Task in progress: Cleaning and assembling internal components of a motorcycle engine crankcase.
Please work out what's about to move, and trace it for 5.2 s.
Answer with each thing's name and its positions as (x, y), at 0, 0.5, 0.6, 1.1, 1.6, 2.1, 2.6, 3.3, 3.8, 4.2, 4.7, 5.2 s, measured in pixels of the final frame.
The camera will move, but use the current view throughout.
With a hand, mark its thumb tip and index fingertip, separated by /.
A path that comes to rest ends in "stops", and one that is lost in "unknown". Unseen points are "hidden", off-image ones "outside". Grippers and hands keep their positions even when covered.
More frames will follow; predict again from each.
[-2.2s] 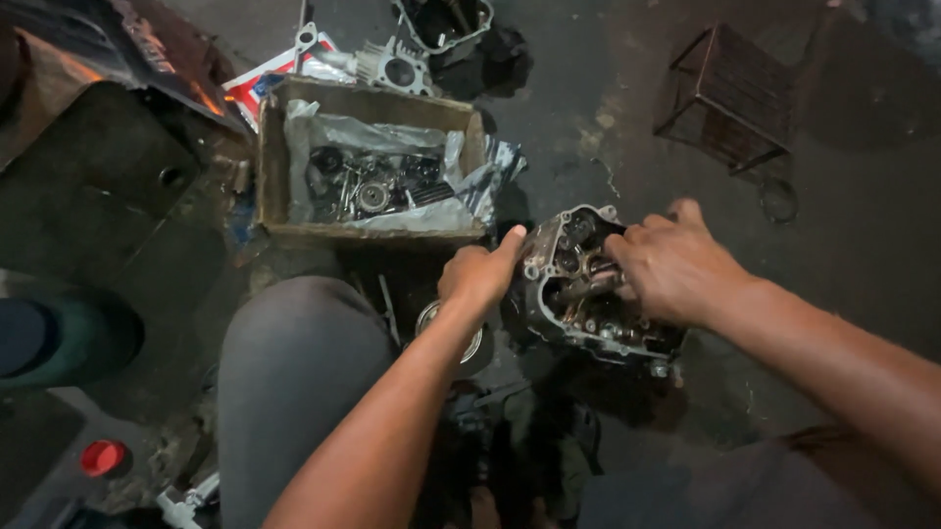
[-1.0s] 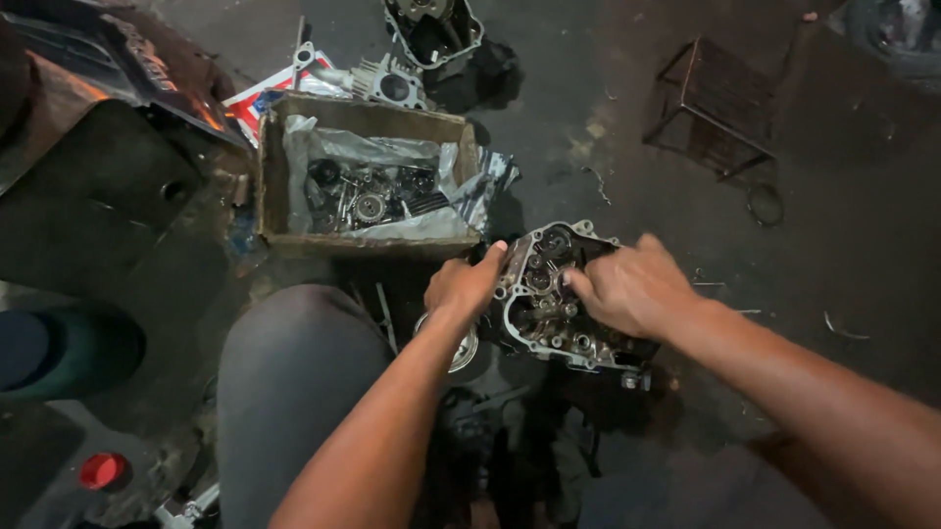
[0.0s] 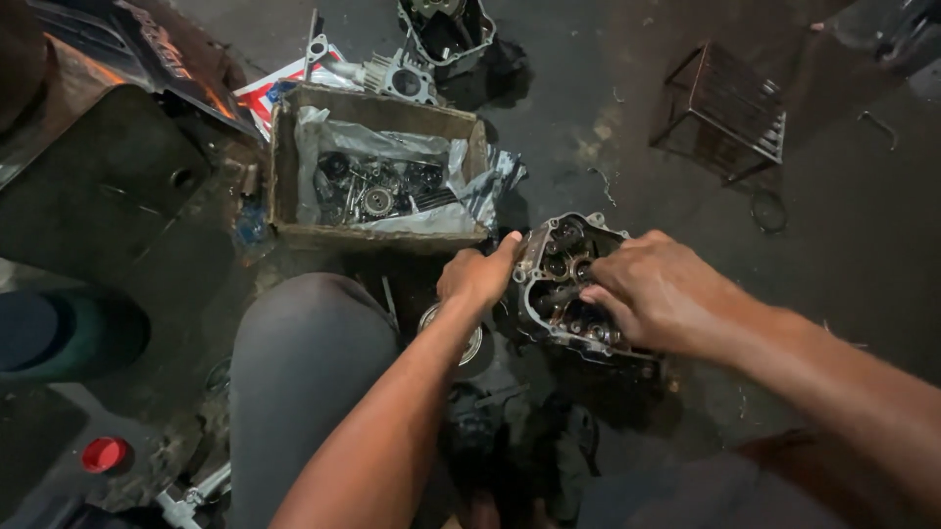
open metal engine crankcase with shafts: (591, 291) (587, 293) (589, 292) (585, 294) (586, 289) (587, 285) (620, 284) (610, 278) (592, 273) (591, 279) (590, 286) (586, 286)
right hand: (583, 296)/(605, 293) (572, 285)/(602, 293) (575, 278)/(608, 300) (575, 283)/(612, 293) (575, 286)/(607, 294) (561, 302)/(599, 309) (576, 287)/(605, 300) (592, 274)/(618, 284) (583, 270)/(610, 280) (591, 266)/(615, 279) (606, 272)/(614, 259) (603, 272)/(614, 260)

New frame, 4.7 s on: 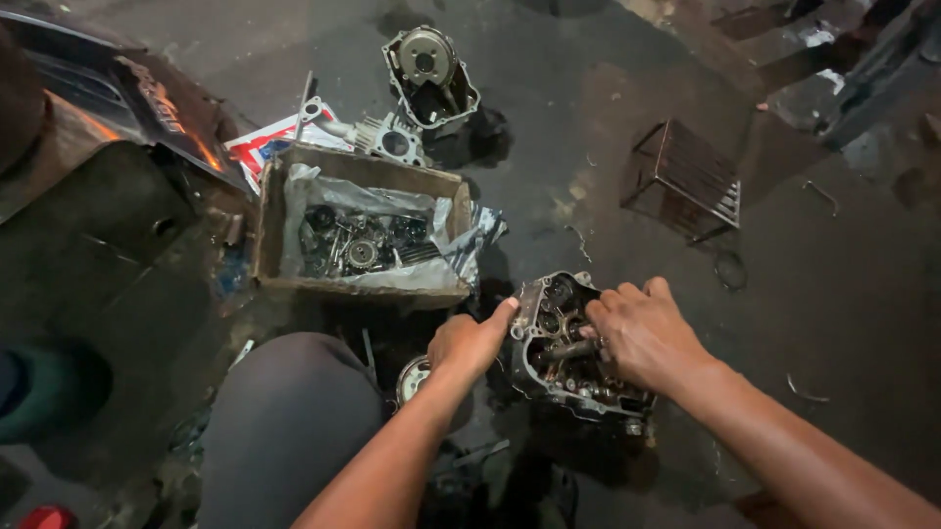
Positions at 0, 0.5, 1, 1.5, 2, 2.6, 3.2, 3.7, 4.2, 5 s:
right hand: (595, 338)/(602, 325) (593, 338)/(603, 326) (572, 315)/(605, 336) (583, 338)/(589, 329) (587, 337)/(597, 332) (578, 336)/(593, 330) (584, 331)/(604, 327) (570, 319)/(595, 337) (571, 323)/(593, 335) (563, 335)/(589, 331)

